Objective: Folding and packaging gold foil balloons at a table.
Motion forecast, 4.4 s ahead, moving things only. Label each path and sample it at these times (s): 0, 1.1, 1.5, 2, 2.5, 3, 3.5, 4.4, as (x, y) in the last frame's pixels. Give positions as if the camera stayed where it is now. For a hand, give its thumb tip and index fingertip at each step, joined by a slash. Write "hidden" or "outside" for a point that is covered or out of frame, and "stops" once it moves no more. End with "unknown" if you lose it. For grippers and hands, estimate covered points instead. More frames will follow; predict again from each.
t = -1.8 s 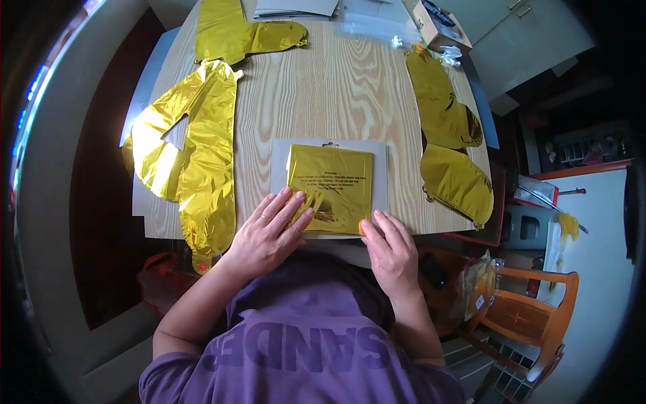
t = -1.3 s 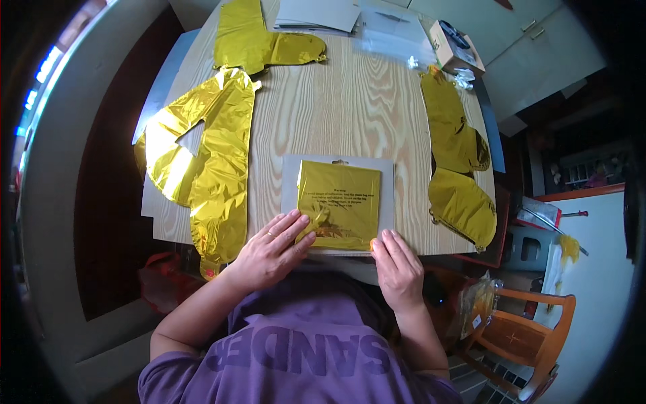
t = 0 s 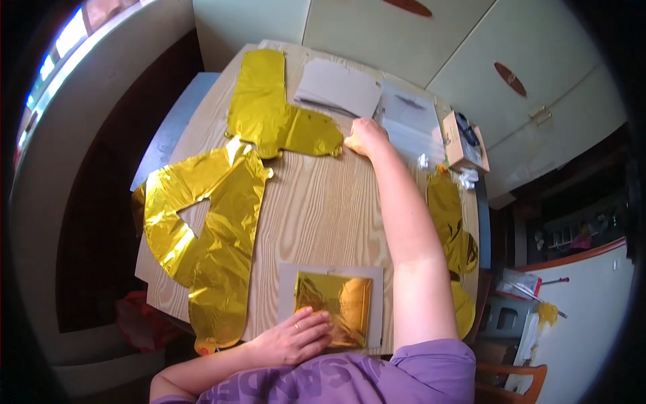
clear packet with folded gold balloon and card: (332, 308) (329, 298) (328, 299) (322, 292) stops
left hand: (312, 350)/(329, 337) (315, 344)/(321, 341) (311, 344)/(318, 340) (303, 337)/(305, 334) (300, 337)/(302, 333) (301, 341)/(302, 334) (302, 342)/(306, 336) (329, 356)/(349, 346)
right hand: (352, 137)/(355, 133) (358, 341)/(375, 328) (367, 341)/(376, 321) (336, 363)/(342, 356) (307, 353)/(315, 330) (315, 355)/(317, 334) (342, 360)/(343, 354) (368, 352)/(373, 343)

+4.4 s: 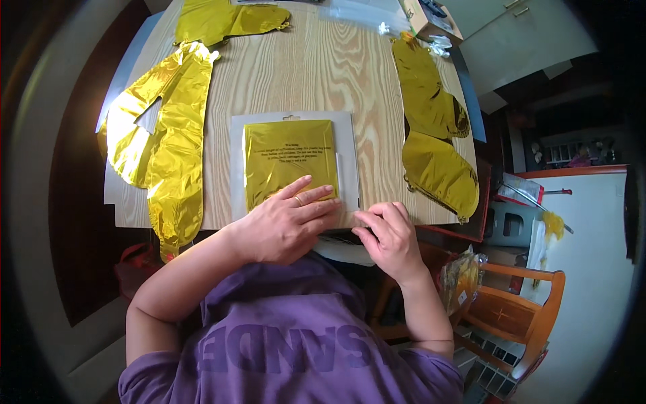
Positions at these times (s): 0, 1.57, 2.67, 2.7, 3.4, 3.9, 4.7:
clear packet with folded gold balloon and card: (292, 165) (292, 166) (293, 177) (293, 177) (296, 178) (294, 178) (294, 170)
left hand: (311, 239)/(332, 221) (313, 259)/(330, 219) (170, 239)/(168, 239) (170, 237)/(168, 237) (184, 283)/(178, 263) (209, 278)/(192, 256) (229, 209)/(224, 192)
right hand: (359, 231)/(361, 215) (355, 232)/(358, 228) (345, 233)/(352, 221) (345, 233)/(352, 221) (343, 259)/(341, 217) (340, 248)/(335, 220) (348, 205)/(361, 187)

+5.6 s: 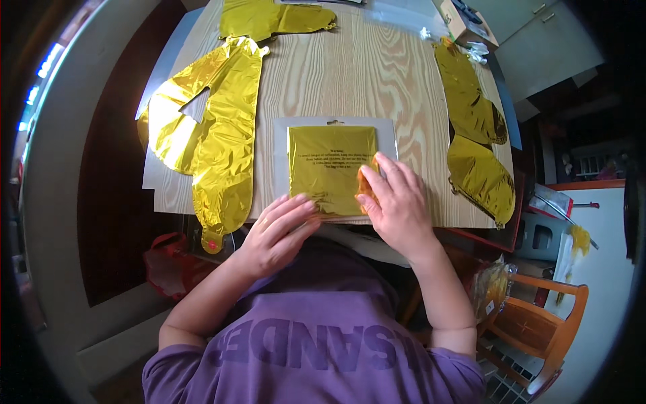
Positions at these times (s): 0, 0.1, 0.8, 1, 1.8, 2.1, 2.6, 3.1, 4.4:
clear packet with folded gold balloon and card: (333, 170) (339, 168) (349, 174) (349, 174) (533, 248) hidden hidden hidden hidden
left hand: (304, 234)/(315, 220) (292, 263)/(303, 255) (233, 272)/(227, 263) (278, 279)/(280, 262) (324, 265)/(332, 263) (315, 275)/(322, 262) (303, 267)/(306, 253) (328, 246)/(324, 238) (325, 255)/(325, 246)
right hand: (361, 197)/(368, 168) (367, 197)/(374, 167) (392, 171)/(395, 150) (378, 136)/(379, 112) (558, 254)/(560, 260) (509, 218)/(511, 219) (471, 206)/(478, 209) (459, 190)/(467, 197) (467, 187)/(466, 198)

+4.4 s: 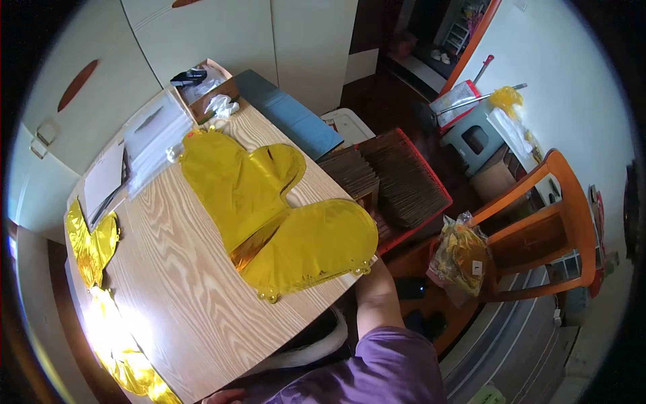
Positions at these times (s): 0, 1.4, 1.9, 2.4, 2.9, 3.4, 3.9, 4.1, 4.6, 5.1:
gold foil letter A balloon: (116, 348) (118, 375) (119, 377) (119, 375) (120, 373) (115, 368) (119, 353) (116, 351) (117, 341) (88, 343)
left hand: (242, 402)/(243, 392) outside outside outside outside (142, 399)/(142, 402) (157, 382)/(138, 360) (152, 381)/(146, 370) (133, 362)/(132, 361) (76, 345)/(82, 343)
right hand: (357, 200)/(370, 203) outside outside/(176, 398) outside/(180, 403) outside/(172, 398) outside/(152, 380) outside/(150, 374) outside/(161, 371) (156, 367)/(146, 350) (156, 372)/(140, 343)

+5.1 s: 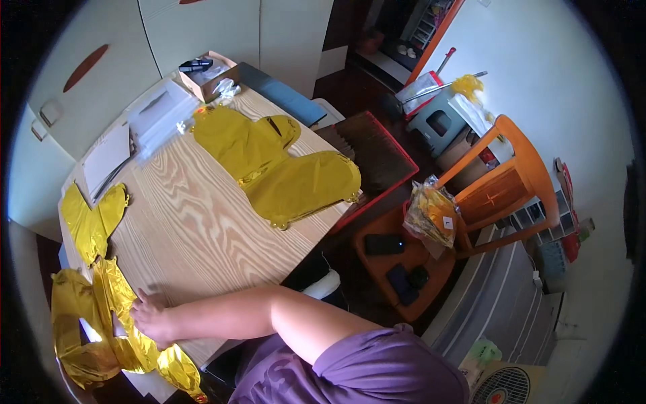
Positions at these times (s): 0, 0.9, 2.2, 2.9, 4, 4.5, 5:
gold foil letter A balloon: (86, 328) hidden (165, 262) (197, 259) (148, 347) stops
gold foil letter F balloon: (268, 167) (268, 167) (268, 167) (264, 160) (391, 104) (527, 158) (208, 204)
right hand: (160, 348)/(141, 319) (133, 309)/(115, 279) (254, 261)/(236, 248) (242, 143)/(247, 143) (441, 107)/(445, 98) (517, 110)/(519, 100) (160, 193)/(166, 191)

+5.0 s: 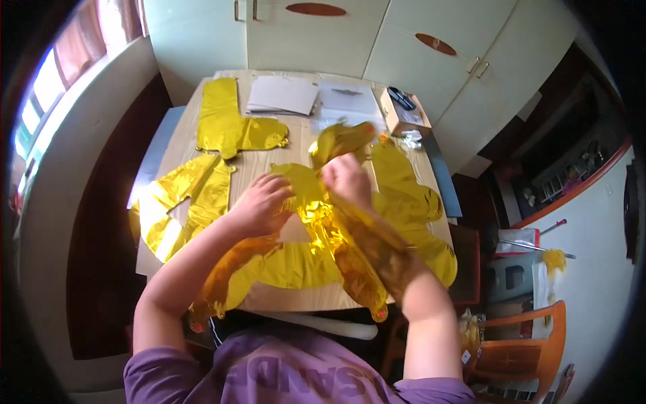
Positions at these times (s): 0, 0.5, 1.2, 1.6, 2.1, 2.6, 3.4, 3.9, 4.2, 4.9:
gold foil letter F balloon: (358, 212) (315, 239) (294, 232) (300, 228) (286, 229) stops
gold foil letter L balloon: (226, 127) (226, 127) (226, 127) (225, 130) (227, 124) (226, 127) (228, 127) (238, 121) (245, 123) (127, 83)
left hand: (289, 215)/(295, 193) (271, 241)/(271, 211) (244, 194)/(247, 179) (228, 163)/(231, 160) (228, 148)/(228, 147) (230, 159)/(233, 156) (227, 134)/(224, 124) (219, 124)/(214, 130) (228, 125)/(222, 125) (88, 102)/(90, 104)
right hand: (325, 169)/(330, 172) (309, 181)/(314, 172) (319, 186)/(321, 176) (320, 186)/(321, 179) (258, 156)/(254, 149) (259, 154)/(256, 151) (239, 167)/(240, 162) (245, 160)/(245, 149) (245, 150)/(256, 138) (232, 158)/(238, 142)

